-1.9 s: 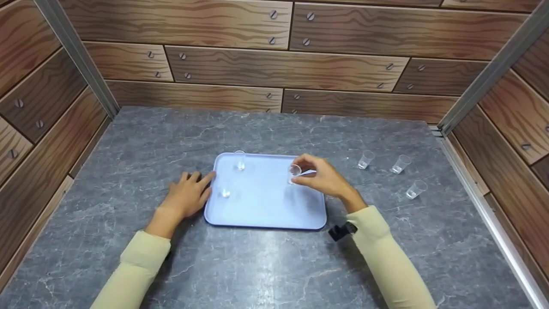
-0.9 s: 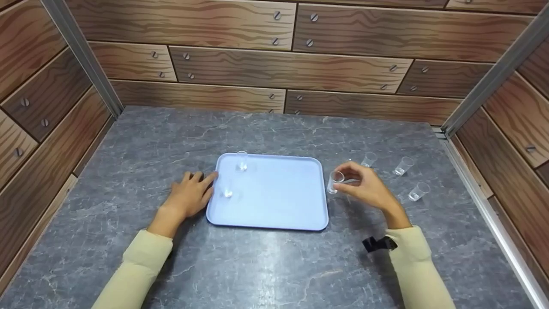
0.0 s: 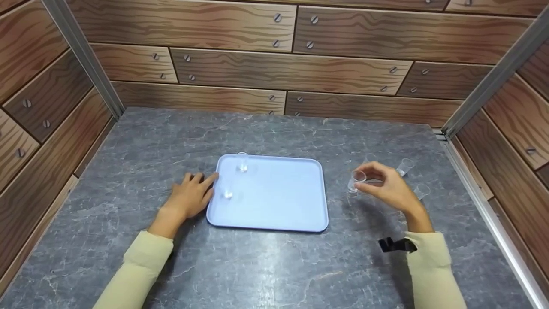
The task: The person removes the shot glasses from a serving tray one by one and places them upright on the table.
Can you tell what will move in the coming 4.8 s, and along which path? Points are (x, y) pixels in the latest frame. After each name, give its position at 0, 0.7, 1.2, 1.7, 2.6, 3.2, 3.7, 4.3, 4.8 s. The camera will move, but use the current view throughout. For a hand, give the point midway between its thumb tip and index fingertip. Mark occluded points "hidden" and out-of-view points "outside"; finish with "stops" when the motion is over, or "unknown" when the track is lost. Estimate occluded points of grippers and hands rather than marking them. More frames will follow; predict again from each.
clear shot glass: (356, 181) (369, 182) (379, 186) stops
right hand: (361, 183) (372, 183) (382, 187) (387, 188) (388, 189) (391, 185) (391, 177) (335, 184) (290, 185)

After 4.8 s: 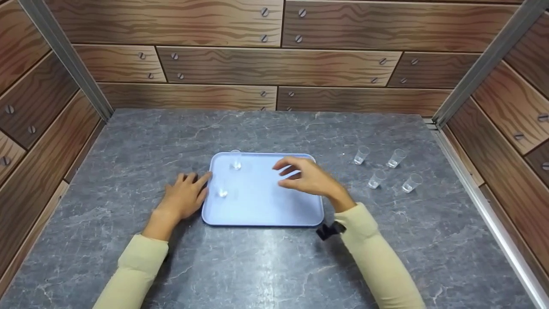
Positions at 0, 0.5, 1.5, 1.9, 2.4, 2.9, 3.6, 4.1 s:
clear shot glass: (222, 188) (222, 188) (222, 188) (222, 188) (220, 193) (224, 215) (227, 212) (245, 199)
right hand: (284, 180) (262, 182) (238, 183) (232, 188) (232, 188) (228, 205) (234, 215) (250, 201)

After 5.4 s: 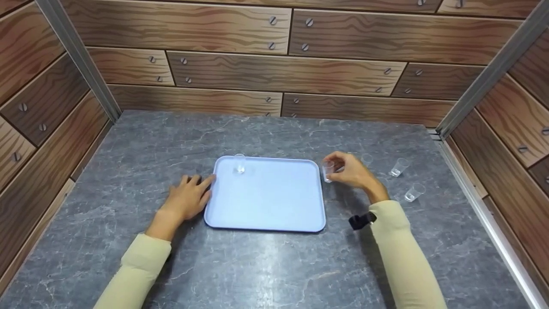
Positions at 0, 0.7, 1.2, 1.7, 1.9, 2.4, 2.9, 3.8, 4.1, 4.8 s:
clear shot glass: (328, 172) (341, 170) stops
clear shot glass: (240, 164) (240, 164) (240, 164) (240, 164) (240, 164) (240, 164) (240, 164) (243, 166) (248, 166) (281, 165)
right hand: (332, 174) (347, 174) (343, 166) (316, 159) (299, 164) (271, 167) (255, 164) (250, 167) (253, 168) (284, 168)

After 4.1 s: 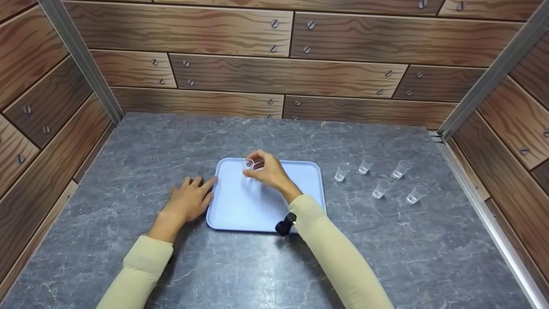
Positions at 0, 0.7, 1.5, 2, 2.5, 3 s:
clear shot glass: (250, 168) (283, 167) (329, 179) (347, 187) (350, 195) (350, 196)
right hand: (254, 170) (286, 170) (333, 181) (351, 187) (355, 195) (355, 196)

